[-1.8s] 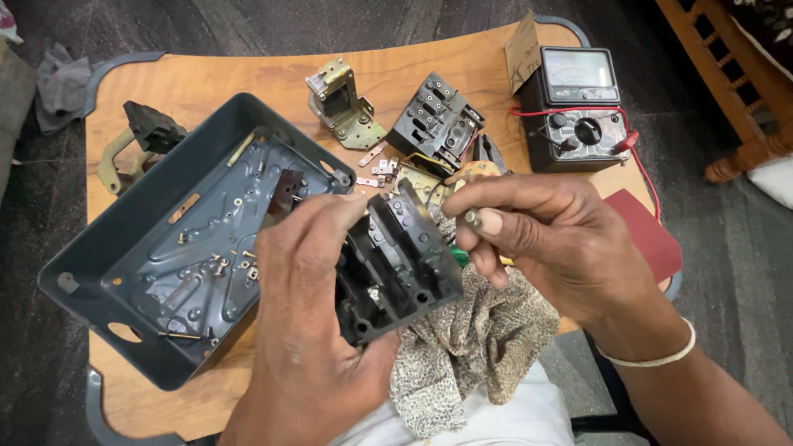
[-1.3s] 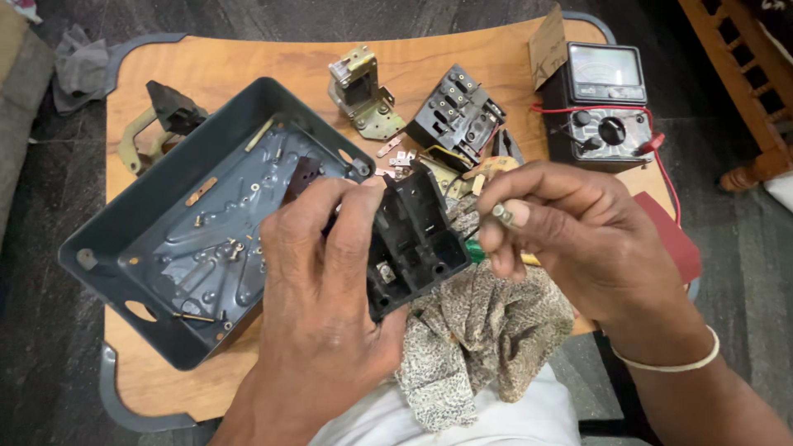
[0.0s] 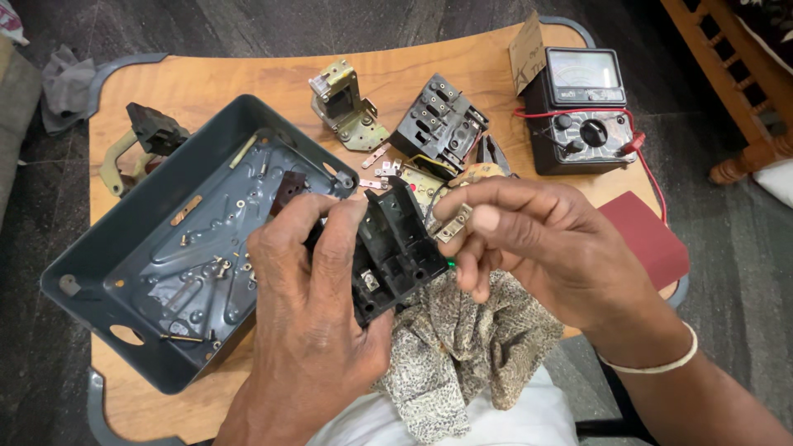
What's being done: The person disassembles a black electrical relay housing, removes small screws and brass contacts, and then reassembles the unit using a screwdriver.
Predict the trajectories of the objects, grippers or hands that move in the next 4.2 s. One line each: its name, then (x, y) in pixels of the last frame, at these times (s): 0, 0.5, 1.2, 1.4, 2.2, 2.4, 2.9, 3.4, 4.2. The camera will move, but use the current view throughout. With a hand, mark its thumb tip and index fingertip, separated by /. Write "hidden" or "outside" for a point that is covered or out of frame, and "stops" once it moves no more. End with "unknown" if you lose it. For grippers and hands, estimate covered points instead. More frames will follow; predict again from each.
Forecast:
black relay housing: (390, 250) (390, 250) (386, 243) (378, 236) (368, 213) (369, 214) (367, 212) (370, 215) (379, 217)
metal contact strip: (455, 223) (454, 231) (435, 232) (421, 245) (384, 241) (380, 244) (376, 241) (375, 241) (384, 245)
left hand: (374, 306)/(358, 199) (376, 296)/(355, 196) (370, 298)/(349, 193) (370, 283)/(340, 192) (360, 272)/(337, 194) (358, 271)/(341, 197) (354, 249)/(340, 204) (351, 249)/(346, 208) (354, 243)/(353, 214)
right hand: (492, 214)/(444, 215) (485, 220)/(447, 223) (458, 258)/(447, 222) (442, 265)/(435, 236) (403, 258)/(403, 223) (400, 260)/(398, 226) (394, 260)/(396, 230) (388, 256)/(393, 236) (397, 262)/(402, 244)

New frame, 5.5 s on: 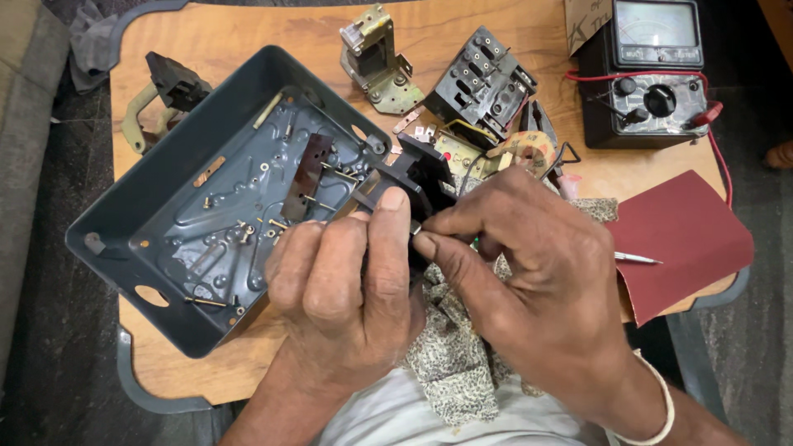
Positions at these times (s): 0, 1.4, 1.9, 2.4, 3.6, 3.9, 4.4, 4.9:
black relay housing: (413, 192) (399, 210) (402, 207) (371, 252) (24, 263) (18, 265) (26, 265) (27, 268)
left hand: (376, 223)/(390, 193) (414, 247)/(415, 242) (413, 253)/(415, 234) (403, 300)/(363, 252) outside/(20, 269) outside/(19, 273) (6, 297)/(24, 271) (12, 291)/(28, 266)
right hand: (424, 244)/(436, 230) (444, 264)/(446, 164) (448, 258)/(440, 165) (476, 241)/(464, 178) (247, 225)/(235, 220) (248, 230)/(236, 220) (244, 239)/(245, 229) (246, 250)/(238, 236)

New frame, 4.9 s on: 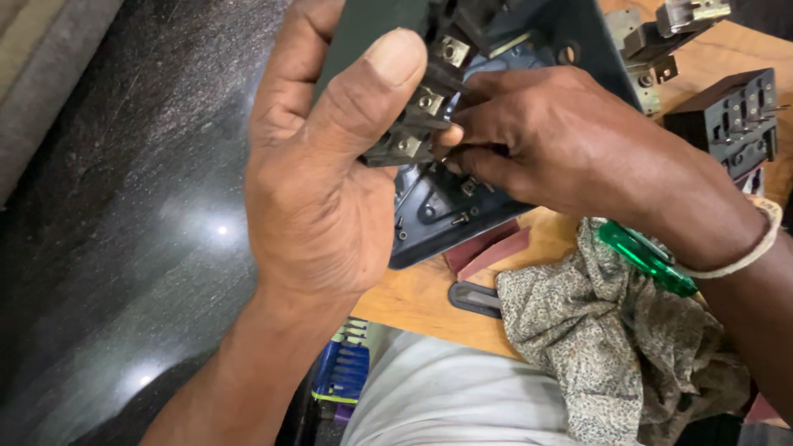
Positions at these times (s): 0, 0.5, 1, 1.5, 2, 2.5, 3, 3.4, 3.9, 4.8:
black relay housing: (403, 62) (389, 64) (379, 58) (378, 61) (391, 53) (422, 51) (513, 119) (655, 247) (621, 260) (609, 257)
small screw: hidden hidden hidden hidden hidden hidden hidden (726, 262) (659, 264) hidden
left hand: (388, 79)/(383, 60) (369, 74)/(365, 69) (360, 82)/(356, 73) (362, 79)/(355, 68) (371, 75)/(366, 70) (381, 66)/(387, 47) (455, 115)/(494, 74) (604, 226)/(644, 206) (581, 228)/(620, 223) (568, 224)/(603, 222)
right hand: (461, 166)/(457, 147) (431, 226)/(416, 208) (432, 219)/(412, 194) (505, 121)/(495, 119) (476, 148)/(470, 129) (474, 159)/(484, 138) (636, 120)/(645, 111) (757, 296)/(747, 274) (671, 275)/(690, 245) (651, 247)/(682, 242)

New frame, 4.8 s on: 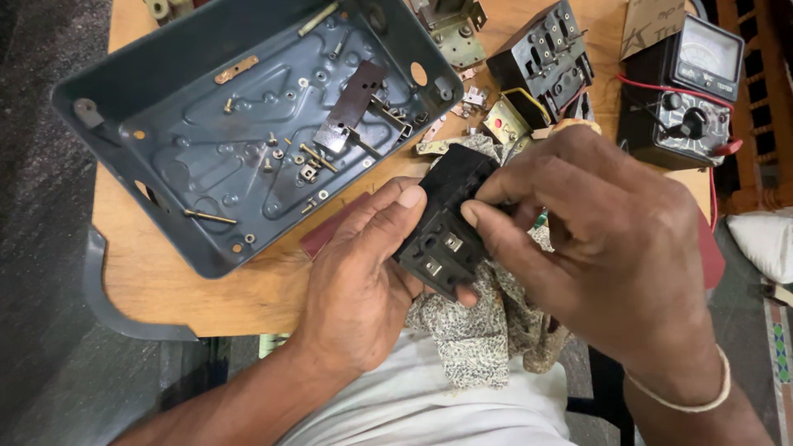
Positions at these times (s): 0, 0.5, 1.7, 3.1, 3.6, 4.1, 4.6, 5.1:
black relay housing: (451, 221) (454, 227) (467, 222) (462, 236) (461, 238) (464, 234) (455, 234) (448, 229)
left hand: (401, 199)/(444, 186) (431, 218)/(460, 209) (430, 220)/(462, 207) (429, 225)/(466, 192) (431, 225)/(468, 200) (432, 224)/(468, 195) (417, 216)/(460, 196) (412, 210)/(452, 192)
right hand: (474, 204)/(496, 193) (476, 209)/(500, 188) (543, 209)/(526, 184) (312, 99)/(314, 106) (304, 93)/(289, 67) (295, 89)/(298, 74) (439, 129)/(429, 129) (476, 209)/(474, 196)

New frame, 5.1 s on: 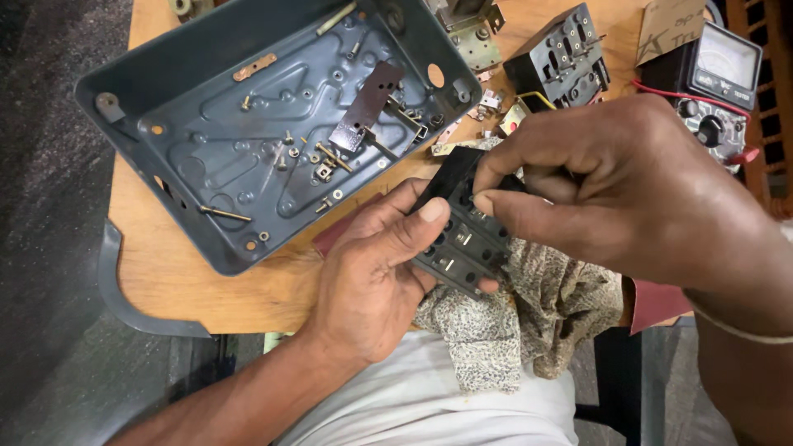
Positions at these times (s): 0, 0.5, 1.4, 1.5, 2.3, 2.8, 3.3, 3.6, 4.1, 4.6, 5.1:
small screw: hidden hidden hidden hidden hidden hidden hidden hidden hidden (493, 195) (470, 200)
right hand: (495, 203)/(492, 190) (488, 210)/(487, 187) (485, 204)/(498, 187) (497, 196)/(497, 182) (490, 197)/(503, 185) (486, 202)/(497, 185) (545, 151)/(522, 145) (582, 146)/(547, 150) (544, 191)/(520, 175) (507, 203)/(488, 185) (479, 205)/(471, 185)

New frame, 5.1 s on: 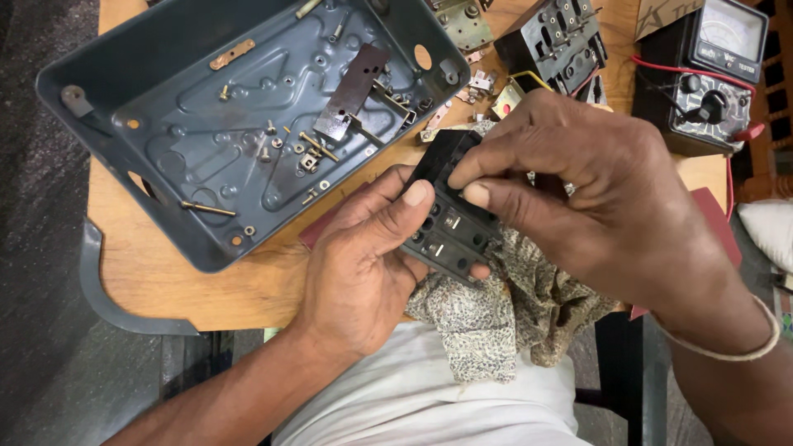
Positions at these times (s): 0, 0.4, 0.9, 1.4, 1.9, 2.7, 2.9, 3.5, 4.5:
small screw: (460, 192) (463, 188) (449, 191) (448, 190) (448, 189) (450, 189) (449, 192) stops
right hand: (469, 197)/(460, 176) (474, 197)/(477, 175) (465, 200)/(463, 175) (461, 202)/(461, 177) (459, 197)/(466, 176) (458, 206)/(466, 180) (460, 211)/(467, 180) (458, 206)/(466, 181) (456, 204)/(463, 181)

